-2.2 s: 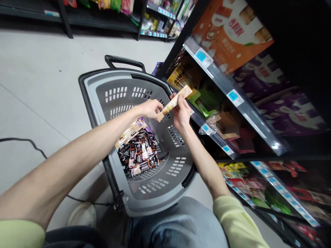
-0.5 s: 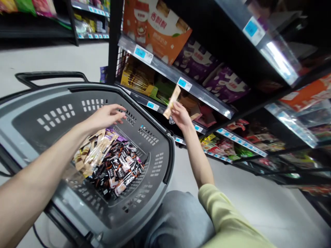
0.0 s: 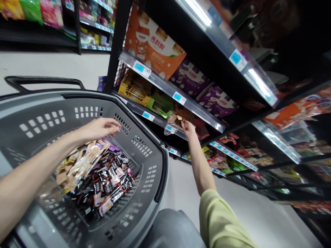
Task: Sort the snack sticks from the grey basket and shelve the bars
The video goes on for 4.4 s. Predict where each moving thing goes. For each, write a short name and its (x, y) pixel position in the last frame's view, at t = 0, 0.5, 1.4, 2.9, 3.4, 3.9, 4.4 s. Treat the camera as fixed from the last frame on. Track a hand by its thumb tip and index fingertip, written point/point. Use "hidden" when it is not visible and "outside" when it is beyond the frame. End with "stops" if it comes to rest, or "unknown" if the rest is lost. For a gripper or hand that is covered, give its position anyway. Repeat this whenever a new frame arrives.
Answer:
bunch of black and orange snack bars: hidden hidden hidden hidden hidden (99, 148) (108, 132)
left hand: (122, 131)/(121, 128) (118, 133)/(122, 130) (109, 114)/(115, 114) (111, 127)/(118, 124) (112, 128)/(117, 126) (112, 125)/(116, 123) (115, 120)/(111, 115)
right hand: (184, 121)/(187, 120) (182, 115)/(184, 118) (111, 178)/(105, 174) (115, 158)/(112, 159) (109, 161)/(106, 161) (101, 155)/(104, 151) (111, 117)/(119, 119)

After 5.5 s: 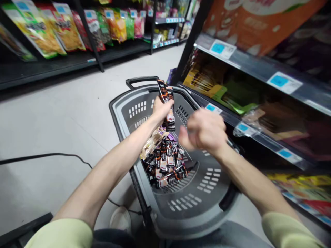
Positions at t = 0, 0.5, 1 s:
right hand: (175, 124)/(181, 128) (152, 155)/(160, 159) (166, 116)/(173, 104)

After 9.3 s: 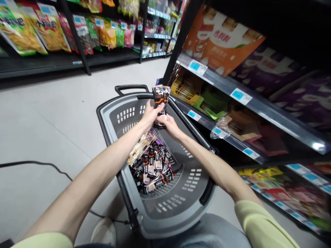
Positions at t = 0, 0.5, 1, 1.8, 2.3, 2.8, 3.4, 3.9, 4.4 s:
bunch of black and orange snack bars: (161, 106) (160, 108) (160, 107) (157, 113) (159, 115) (159, 116) (161, 114) stops
left hand: (164, 103)/(158, 98) (170, 105)/(168, 112) (172, 110)/(167, 111) (168, 104)/(164, 106) (168, 106)/(167, 109) (172, 108)/(167, 108) (174, 120)/(173, 116) (176, 123)/(175, 119) (176, 121)/(175, 113)
right hand: (156, 118)/(157, 118) (160, 114)/(158, 119) (153, 126)/(157, 126) (151, 131)/(151, 127) (152, 127)/(151, 126) (151, 127)/(152, 129) (153, 127)/(153, 119) (153, 131)/(152, 120) (152, 126)/(154, 124)

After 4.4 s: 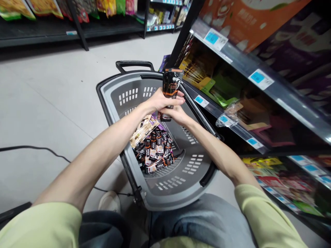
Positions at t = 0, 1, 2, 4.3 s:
bunch of black and orange snack bars: (170, 94) (169, 91) (171, 89) (171, 83)
left hand: (184, 103)/(182, 95) (174, 81)/(173, 88) (180, 84)/(176, 84) (170, 87)/(170, 88)
right hand: (157, 109)/(158, 106) (167, 93)/(164, 94) (180, 87)/(165, 96) (161, 101)/(160, 97)

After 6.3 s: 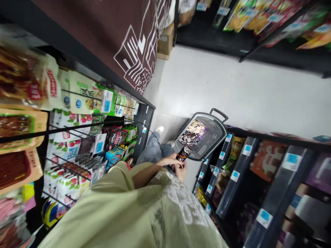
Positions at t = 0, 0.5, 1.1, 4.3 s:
bunch of black and orange snack bars: (180, 159) (203, 165) (200, 181) (212, 222)
left hand: (185, 166)/(183, 162) (203, 177)/(198, 164) (213, 195)/(209, 181) (202, 223)/(222, 227)
right hand: (175, 162)/(176, 158) (200, 175)/(198, 170) (219, 231)/(215, 221) unknown

